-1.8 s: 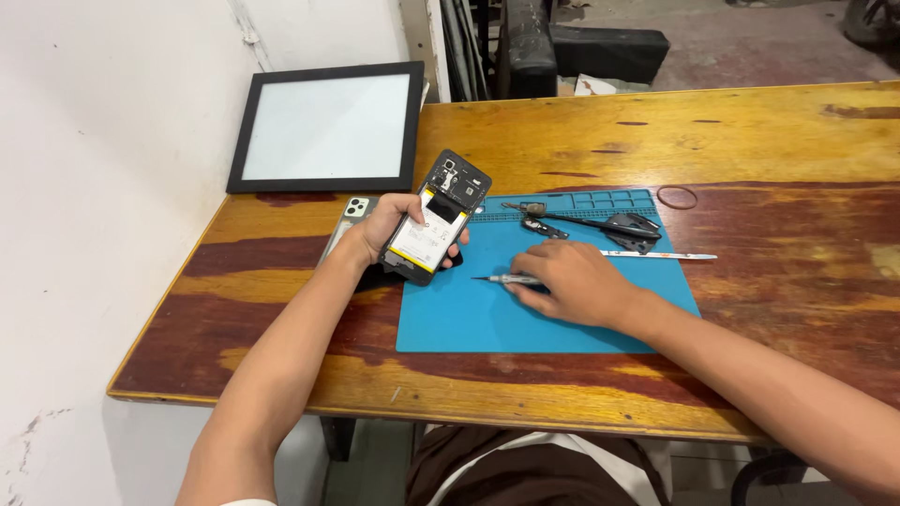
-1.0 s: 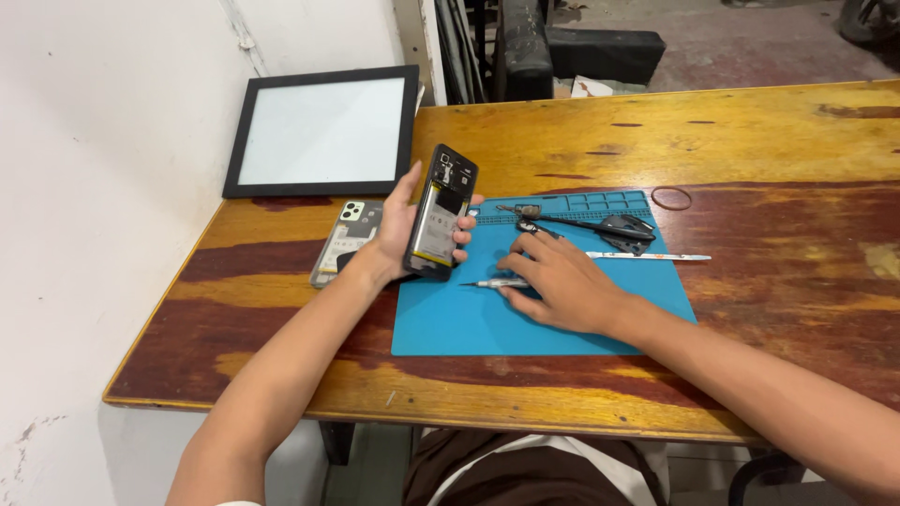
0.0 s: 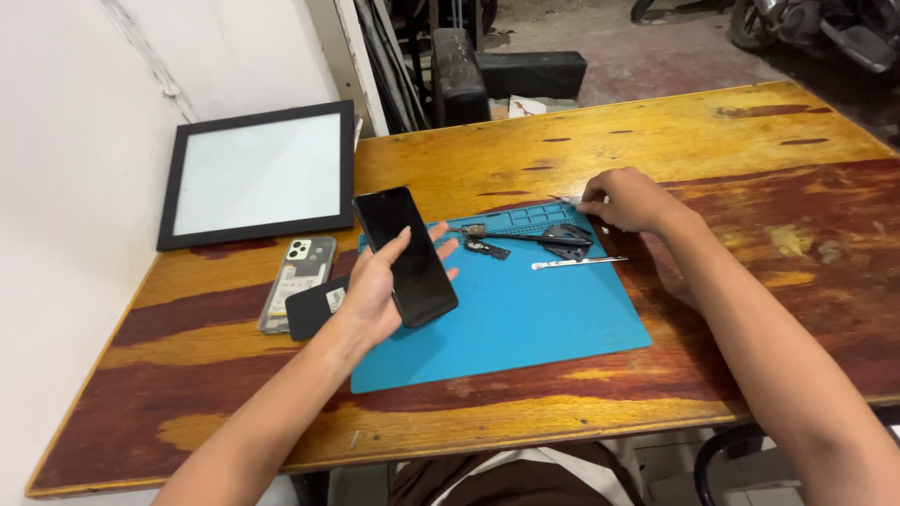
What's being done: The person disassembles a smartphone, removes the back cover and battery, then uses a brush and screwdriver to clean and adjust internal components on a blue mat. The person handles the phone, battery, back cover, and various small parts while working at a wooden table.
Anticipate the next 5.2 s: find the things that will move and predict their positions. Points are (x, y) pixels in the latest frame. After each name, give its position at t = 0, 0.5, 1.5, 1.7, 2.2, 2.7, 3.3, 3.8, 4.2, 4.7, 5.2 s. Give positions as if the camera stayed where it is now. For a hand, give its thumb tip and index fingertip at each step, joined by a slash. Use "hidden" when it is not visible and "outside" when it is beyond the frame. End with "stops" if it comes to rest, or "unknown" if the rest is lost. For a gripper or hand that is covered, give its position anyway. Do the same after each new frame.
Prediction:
smartphone body: (406, 256) (381, 259) (408, 280) (415, 278) (427, 280) (429, 283) (434, 285) (442, 288) (440, 290) (437, 290) (433, 272)
flat metal pry tool: (578, 261) (578, 261) (502, 271) (466, 260) (440, 274) (444, 273) (447, 269) (454, 262) (452, 258) (450, 253) (448, 249)
left hand: (402, 236)/(417, 225) (346, 211)/(395, 242) (378, 229)/(410, 258) (383, 235)/(413, 261) (396, 240)/(427, 260) (400, 246)/(430, 267) (417, 249)/(435, 252) (426, 255)/(441, 254) (424, 258)/(438, 257) (418, 252)/(435, 258) (409, 231)/(434, 246)
right hand: (581, 209)/(586, 202) (559, 245)/(549, 221) (483, 241)/(473, 213) (466, 262)/(444, 242) (451, 285)/(432, 264) (452, 285)/(442, 273) (456, 281)/(452, 275) (458, 271)/(454, 265) (458, 279)/(453, 259) (450, 290)/(444, 275) (448, 317)/(442, 229)

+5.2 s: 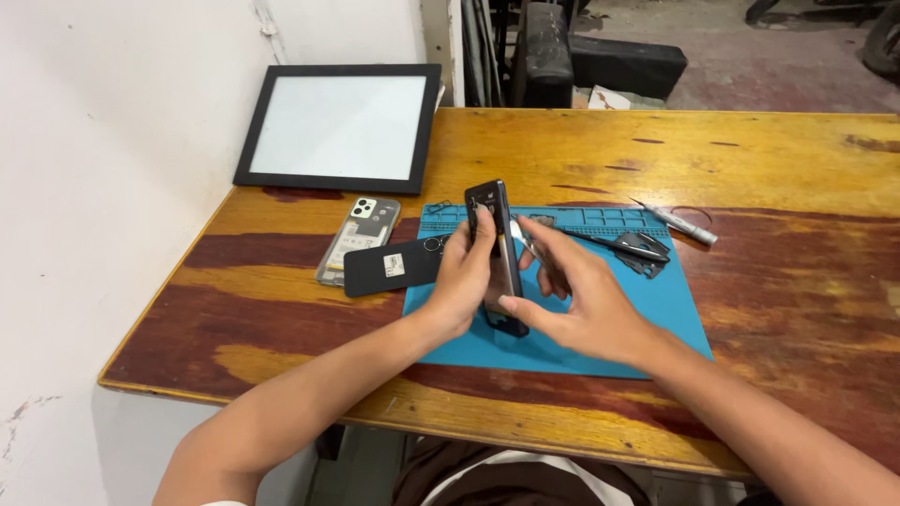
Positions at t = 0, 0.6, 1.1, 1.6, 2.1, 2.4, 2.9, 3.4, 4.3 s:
smartphone body: (498, 259) (501, 246) (491, 250) (472, 247) (474, 249) (474, 248) (482, 254) (498, 268) (514, 271)
flat metal pry tool: (523, 239) hidden hidden (588, 256) stops
white and yellow phone battery: hidden (503, 263) (492, 265) (478, 264) hidden hidden hidden hidden hidden
left hand: (483, 211)/(503, 232) (504, 221)/(498, 214) (501, 223)/(499, 191) (481, 215)/(461, 199) (480, 210)/(438, 193) (493, 216)/(440, 180) (453, 207)/(458, 187) (493, 229)/(496, 220) (526, 247)/(508, 229)
right hand: (510, 308)/(521, 217) (530, 333)/(511, 272) (519, 330)/(507, 293) (508, 338)/(496, 281) (505, 328)/(492, 282) (504, 333)/(505, 317) (505, 321)/(501, 274) (517, 312)/(516, 255) (542, 285)/(544, 217)

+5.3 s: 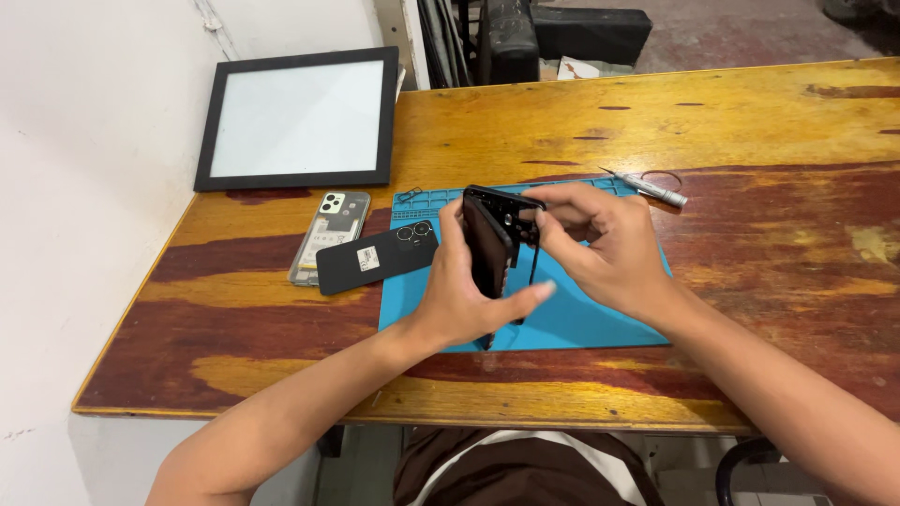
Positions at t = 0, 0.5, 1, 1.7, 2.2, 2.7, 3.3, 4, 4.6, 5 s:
smartphone body: (487, 264) (443, 248) (434, 237) (441, 240) (468, 269) (462, 264) (463, 260) (441, 253) (441, 252) (424, 243)
black phone mid-frame: (520, 253) (509, 238) (570, 214) (580, 265) (581, 296) (545, 312) (543, 311) (683, 221) (723, 240) (711, 259)
left hand: (539, 290)/(482, 200) (457, 228)/(459, 182) (440, 212)/(446, 189) (448, 219)/(461, 187) (477, 283)/(511, 209) (474, 271)/(498, 205) (476, 270)/(497, 203) (454, 240)/(467, 192) (453, 242)/(468, 195) (430, 219)/(447, 187)
right hand: (543, 220)/(531, 193) (553, 189)/(539, 174) (610, 147)/(591, 147) (565, 191)/(549, 197) (532, 231)/(520, 239) (532, 238)/(520, 245) (552, 264)/(547, 271) (696, 185)/(695, 181) (735, 204)/(739, 211) (686, 201)/(718, 198)

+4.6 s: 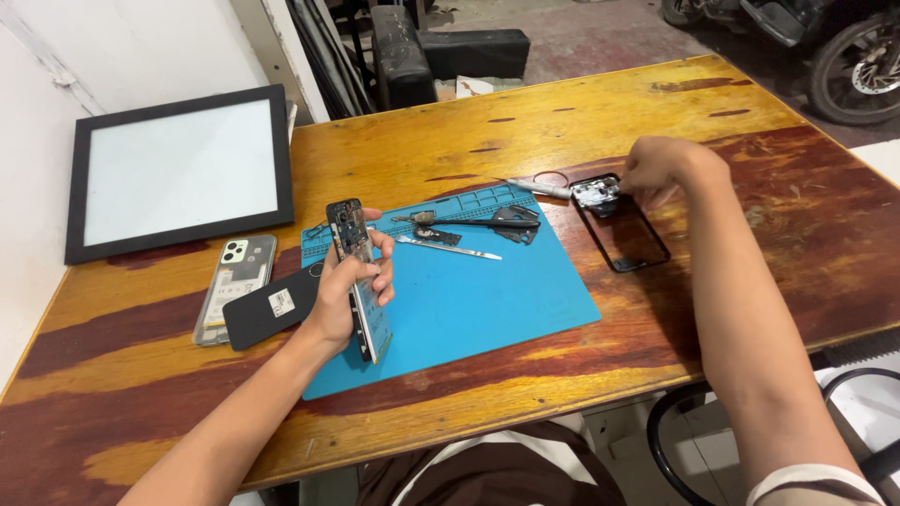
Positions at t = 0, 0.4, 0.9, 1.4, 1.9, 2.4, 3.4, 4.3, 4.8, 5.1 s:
smartphone body: (359, 278) (340, 271) (258, 242) (303, 255) (347, 282) (354, 264) (365, 306) (319, 297) (323, 301) (333, 302)
black phone mid-frame: (619, 222) (609, 242) (609, 251) stops
white and yellow phone battery: (370, 306) (352, 302) (286, 264) (323, 282) (372, 325) (492, 178) (509, 199) (503, 203) stops
left hand: (368, 266)/(377, 217) (341, 247)/(355, 212) (237, 210)/(257, 188) (284, 224)/(316, 191) (333, 279)/(374, 211) (341, 219)/(359, 222) (394, 278)/(394, 267) (350, 267)/(330, 243) (364, 309)/(336, 249) (373, 318)/(348, 253)
right hand: (626, 188)/(631, 193) (584, 192)/(610, 185) (420, 390)/(384, 327) (404, 345)/(412, 317) (397, 339)/(416, 348) (512, 150)/(520, 173) (518, 187)/(529, 175) (458, 253)/(460, 247) (522, 219)/(522, 212) (492, 232)/(493, 224)

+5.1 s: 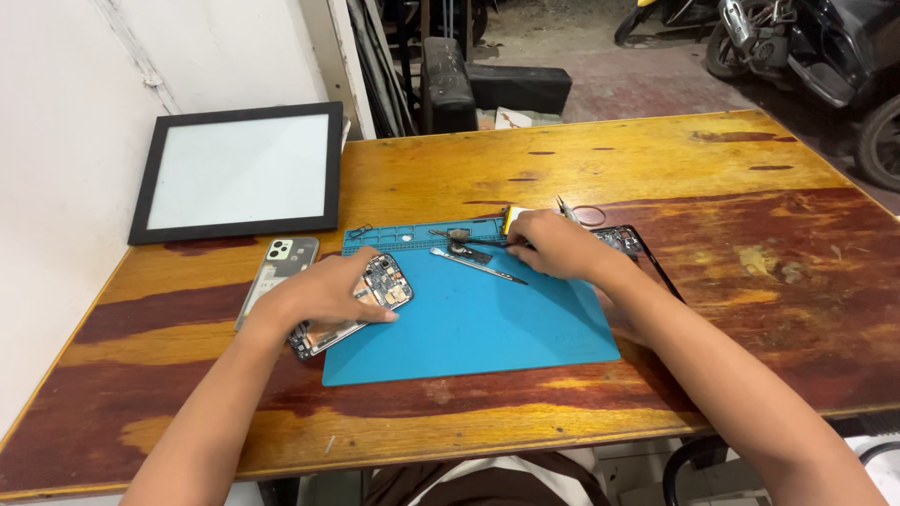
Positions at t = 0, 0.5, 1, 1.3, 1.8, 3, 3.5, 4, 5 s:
smartphone body: (353, 305) (354, 307) (354, 309) (352, 310) (354, 291) (380, 269) stops
black cleaning brush: (495, 243) (481, 244) (477, 246) (465, 263) (452, 303) (423, 305) (430, 271) (436, 304) (441, 294)
left hand: (390, 324)/(372, 260) (393, 327)/(372, 270) (395, 328)/(374, 269) (396, 329)/(374, 269) (383, 264)/(379, 266) (323, 201)/(398, 188) (335, 205)/(402, 194) (346, 203)/(403, 193) (349, 206)/(401, 195)
right hand: (512, 253)/(513, 246) (471, 264)/(482, 252) (481, 261)/(488, 249) (481, 268)/(472, 258) (479, 295)/(460, 283) (446, 308)/(444, 300) (450, 275)/(458, 265) (456, 307)/(478, 303) (455, 297)/(479, 290)

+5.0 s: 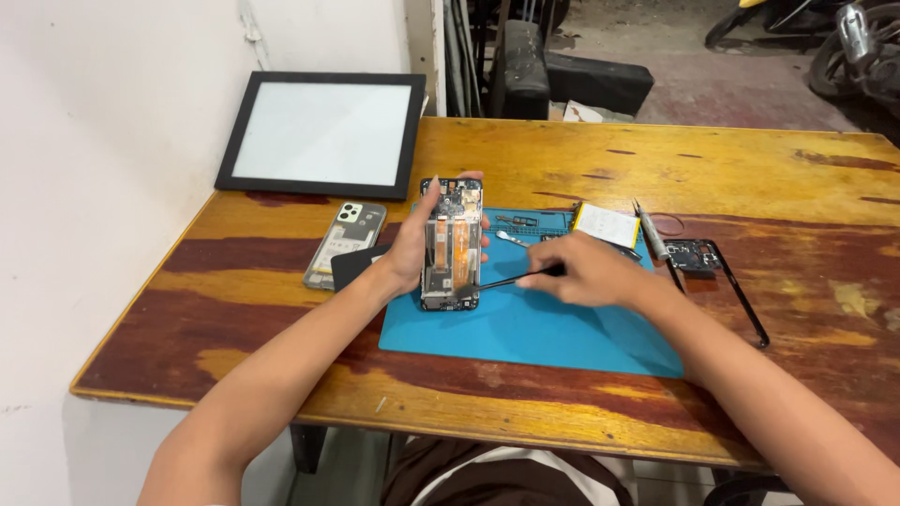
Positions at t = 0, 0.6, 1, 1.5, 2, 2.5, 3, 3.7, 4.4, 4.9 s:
black cleaning brush: (512, 280) (501, 284) (520, 274) (513, 271) (503, 270) (506, 263) (505, 268) (504, 272) (505, 267) (510, 231)
left hand: (434, 180)/(481, 177) (450, 189)/(491, 203) (453, 198)/(487, 219) (455, 198)/(486, 213) (457, 199)/(487, 220) (436, 185)/(486, 179) stops
right hand: (519, 286)/(543, 284) (514, 293)/(528, 288) (528, 281)/(536, 283) (525, 279)/(534, 276) (515, 278)/(525, 274) (518, 272)/(536, 265) (511, 277)/(532, 278) (502, 281)/(529, 284) (505, 275)/(532, 274) (517, 246)/(552, 248)

